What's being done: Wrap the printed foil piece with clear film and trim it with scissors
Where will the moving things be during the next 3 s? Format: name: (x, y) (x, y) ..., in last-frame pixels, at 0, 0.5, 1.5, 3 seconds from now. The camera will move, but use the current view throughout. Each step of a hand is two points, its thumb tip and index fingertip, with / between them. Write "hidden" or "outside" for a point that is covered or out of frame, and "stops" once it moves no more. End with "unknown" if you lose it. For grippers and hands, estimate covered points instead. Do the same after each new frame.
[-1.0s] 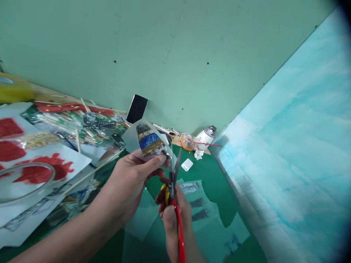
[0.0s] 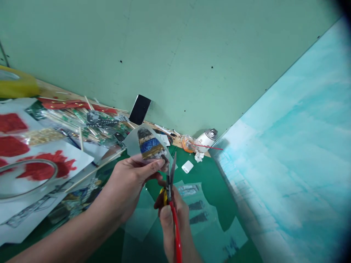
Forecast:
right hand: (165, 204)/(158, 182) (163, 201)/(156, 187) (162, 199)/(155, 191) (161, 196)/(152, 204)

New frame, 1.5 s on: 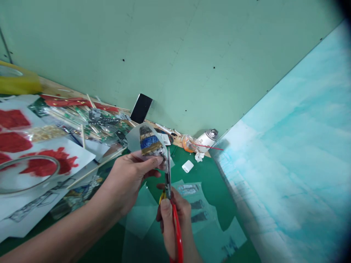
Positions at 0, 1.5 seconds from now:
right hand: (164, 197)/(156, 189) (162, 194)/(153, 202)

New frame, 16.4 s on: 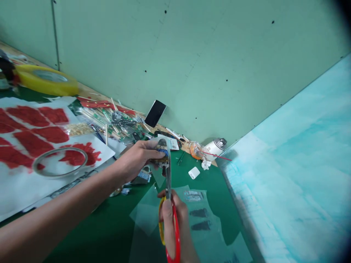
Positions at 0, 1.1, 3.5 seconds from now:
printed foil piece in clear film: (161, 156) (161, 159) (165, 168)
left hand: (169, 155)/(167, 157) (170, 158)/(168, 162) (175, 163)/(174, 167)

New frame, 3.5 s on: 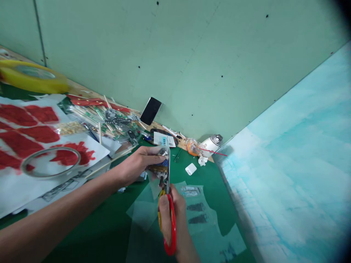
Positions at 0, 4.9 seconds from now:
printed foil piece in clear film: (160, 165) (136, 180)
left hand: (170, 160)/(169, 164) (155, 172)/(144, 177)

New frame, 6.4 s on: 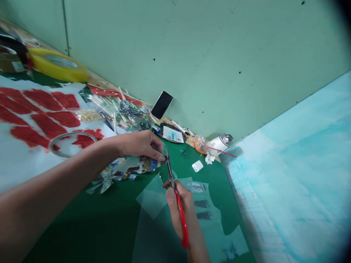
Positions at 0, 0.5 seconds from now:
red and yellow handled scissors: (173, 187) (178, 181)
printed foil piece in clear film: (146, 164) (159, 158)
left hand: (166, 161)/(160, 162) (171, 150)/(170, 151)
right hand: (166, 189)/(163, 193) (182, 175)/(167, 184)

